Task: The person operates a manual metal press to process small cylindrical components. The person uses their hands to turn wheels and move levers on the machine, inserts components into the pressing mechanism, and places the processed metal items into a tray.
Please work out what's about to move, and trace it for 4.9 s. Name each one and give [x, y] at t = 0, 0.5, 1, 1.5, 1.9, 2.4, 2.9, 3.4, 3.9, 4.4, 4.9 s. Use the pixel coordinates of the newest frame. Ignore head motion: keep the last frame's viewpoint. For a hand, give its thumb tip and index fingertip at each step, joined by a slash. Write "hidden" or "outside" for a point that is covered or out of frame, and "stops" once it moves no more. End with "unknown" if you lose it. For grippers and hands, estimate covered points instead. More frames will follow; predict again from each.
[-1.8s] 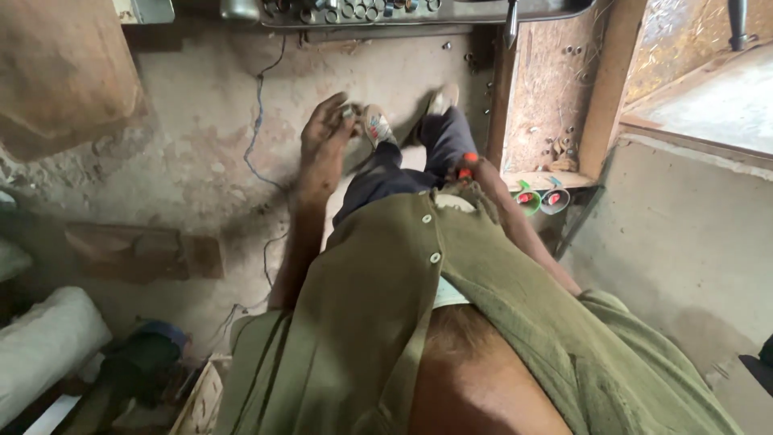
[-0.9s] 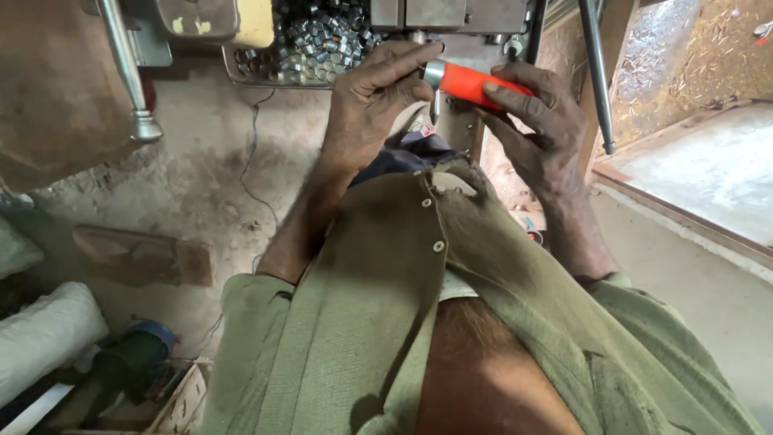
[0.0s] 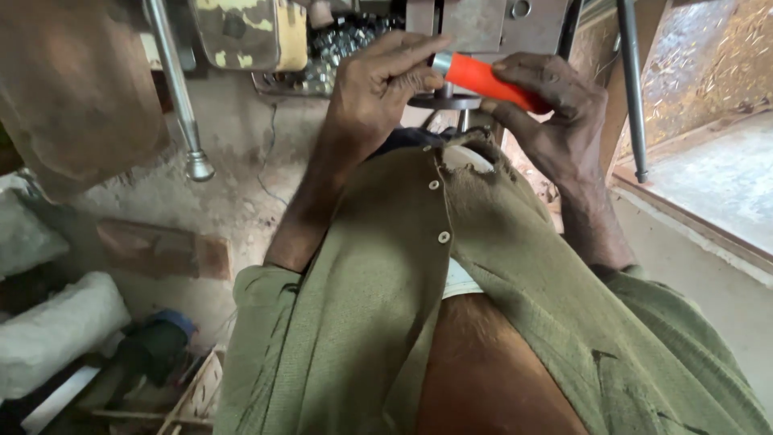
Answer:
orange plastic handle: [490, 82] [489, 76] [485, 101] [484, 91] [500, 110] [505, 109] [571, 94] [495, 118] [482, 109] [483, 115] [479, 129]
silver metal ferrule ring: [442, 63] [444, 58] [493, 93] [472, 89] [468, 107] [460, 107] [405, 108] [443, 110] [447, 108] [454, 113] [452, 127]
left hand: [430, 75]/[445, 40] [440, 69]/[449, 38] [486, 119]/[489, 42] [461, 116]/[463, 94] [462, 128]/[454, 117] [467, 129]/[473, 93] [427, 121]/[430, 99] [445, 127]/[453, 93] [458, 127]/[452, 96] [463, 131]/[456, 104] [464, 147]/[453, 113]
right hand: [485, 106]/[497, 74] [481, 100]/[493, 67] [457, 109]/[457, 79] [478, 115]/[474, 73] [491, 136]/[482, 93] [501, 133]/[503, 87] [552, 114]/[556, 79] [491, 141]/[494, 101] [483, 131]/[488, 96] [485, 138]/[489, 105] [474, 149]/[475, 113]

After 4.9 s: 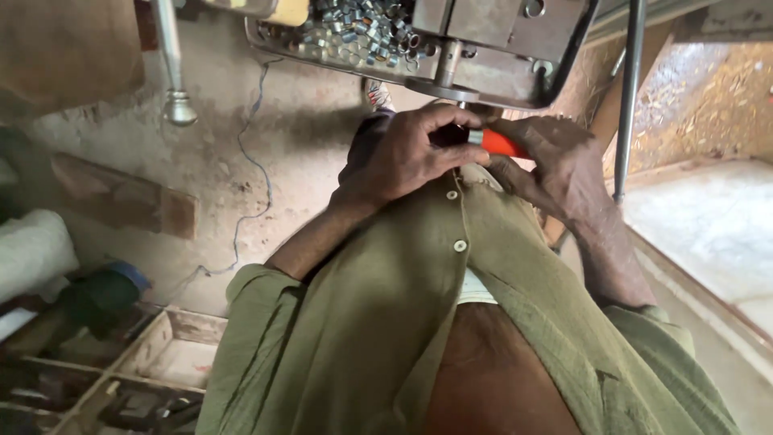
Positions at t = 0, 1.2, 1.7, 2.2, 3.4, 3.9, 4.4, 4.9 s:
orange plastic handle: [500, 144] [525, 118] [534, 69] hidden hidden hidden hidden hidden
long steel lever with knob end: [168, 39] [168, 39] [168, 39] [168, 39] [168, 39] outside outside outside
left hand: [484, 160]/[479, 123] [363, 92]/[362, 87] [413, 55]/[395, 42] [360, 174]/[340, 172] [215, 62]/[185, 33] [288, 58]/[251, 25] [288, 58]/[249, 27] [289, 52]/[252, 25]
right hand: [491, 162]/[500, 127] [518, 122]/[518, 115] [541, 67]/[548, 62] [570, 47]/[580, 31] outside outside outside outside

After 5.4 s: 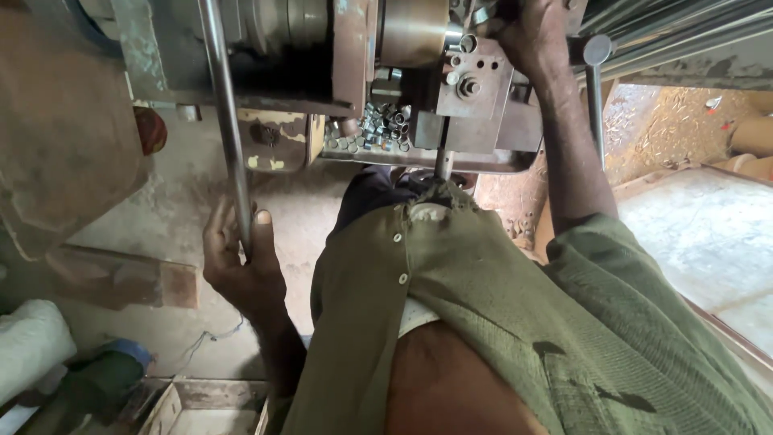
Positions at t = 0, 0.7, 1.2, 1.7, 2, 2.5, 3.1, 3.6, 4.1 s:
long steel lever with knob end: [227, 115] [228, 122] [209, 106] [199, 112] [179, 109] [198, 136] [238, 131] [229, 113] [250, 111]
metal handwheel with crank: [440, 180] [440, 180] [440, 180] [440, 180] [440, 180] [430, 207] [413, 209] [396, 210] [396, 210]
left hand: [262, 215]/[227, 200] [261, 217]/[233, 201] [250, 214]/[233, 202] [246, 219]/[226, 207] [230, 215]/[208, 200] [226, 200]/[201, 185] [249, 231]/[209, 193] [246, 260]/[174, 196] [249, 258]/[177, 193]
right hand: [487, 18]/[493, 5] [491, 20]/[475, 23] [534, 16]/[524, 21] [494, 52]/[497, 54] [512, 81]/[502, 81] [412, 198]/[408, 190] [368, 113]/[367, 81] [363, 77]/[364, 58] [371, 82]/[366, 60]

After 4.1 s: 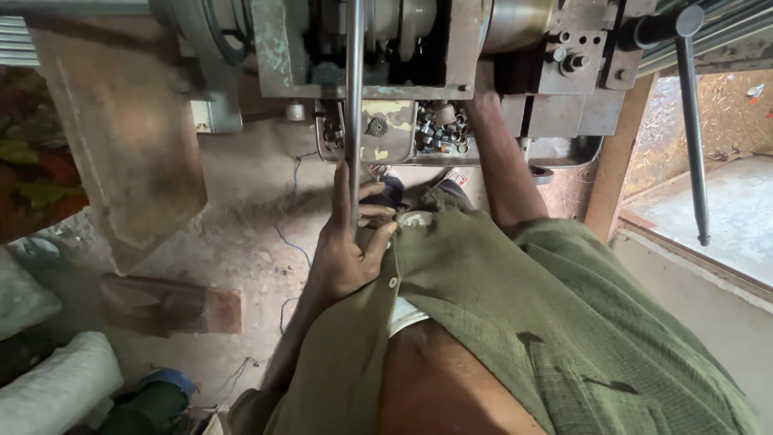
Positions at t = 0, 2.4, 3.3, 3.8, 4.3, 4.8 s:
long steel lever with knob end: [353, 103] [279, 110] [243, 113] [196, 101] [194, 110] [223, 107]
metal handwheel with crank: [531, 175] [506, 167] [524, 164] [529, 156] [525, 160] [532, 182]
right hand: [456, 74]/[451, 54] [499, 173]/[507, 169] [480, 169]/[471, 155] [485, 169]/[475, 157] [475, 170]/[476, 162] [467, 187]/[474, 191]

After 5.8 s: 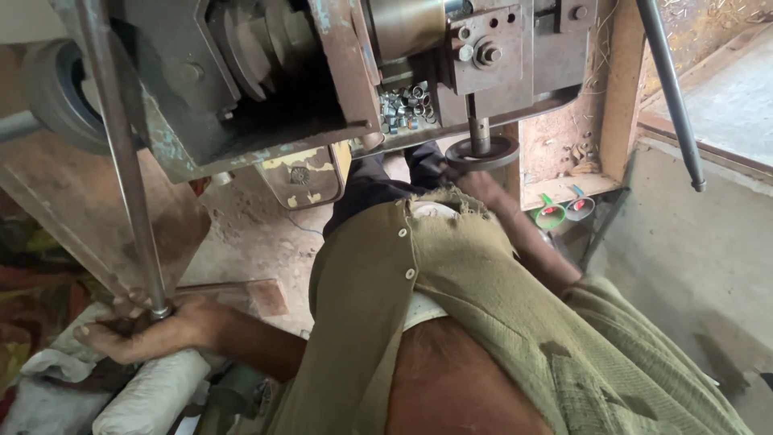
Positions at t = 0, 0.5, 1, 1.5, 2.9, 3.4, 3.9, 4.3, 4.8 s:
long steel lever with knob end: [121, 139] [121, 146] [118, 148] [120, 155] [124, 154] [137, 155] [129, 160] stops
left hand: [94, 341]/[78, 318] [90, 339]/[103, 321] [91, 344]/[104, 326] [93, 346]/[94, 325] [98, 344]/[84, 324] [165, 295]/[127, 333] [86, 342]/[110, 326] [89, 344]/[93, 326] [91, 346]/[73, 332]
right hand: [455, 165]/[449, 153] [502, 174]/[497, 172] [461, 175]/[462, 187] [537, 158]/[497, 174] [485, 161]/[476, 163] [488, 158]/[481, 148] [496, 168]/[488, 158] [511, 156]/[484, 166] [545, 145]/[509, 174]

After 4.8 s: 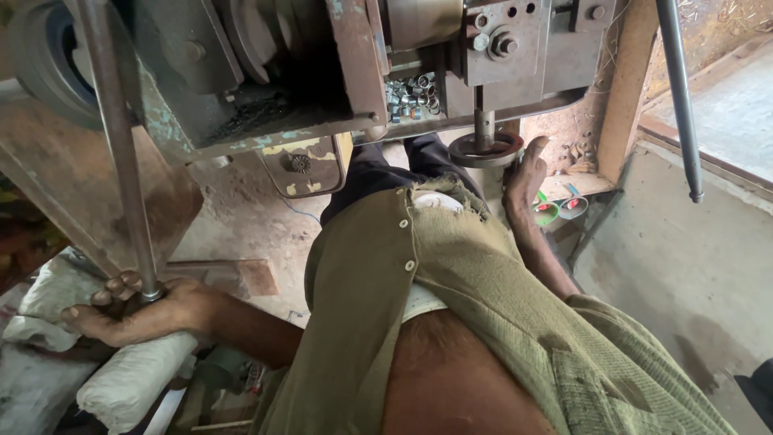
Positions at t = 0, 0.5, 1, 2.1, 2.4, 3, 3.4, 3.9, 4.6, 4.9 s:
long steel lever with knob end: [117, 133] [124, 133] [142, 132] [122, 132] [122, 134] [126, 135] [143, 131] [125, 130] stops
left hand: [75, 321]/[57, 305] [78, 317]/[70, 299] [120, 296]/[95, 295] [75, 318]/[59, 303] [74, 317]/[63, 303] [76, 314]/[59, 298] [123, 294]/[87, 292] [74, 312]/[56, 293] [75, 315]/[56, 297] [81, 318]/[60, 299]
right hand: [548, 141]/[509, 168] [474, 153]/[467, 152] [485, 155]/[474, 144] [542, 141]/[505, 160] [546, 141]/[511, 170] [480, 151]/[472, 151] [471, 150]/[463, 147] [500, 156]/[492, 145] [550, 138]/[506, 161] [529, 141]/[502, 159]

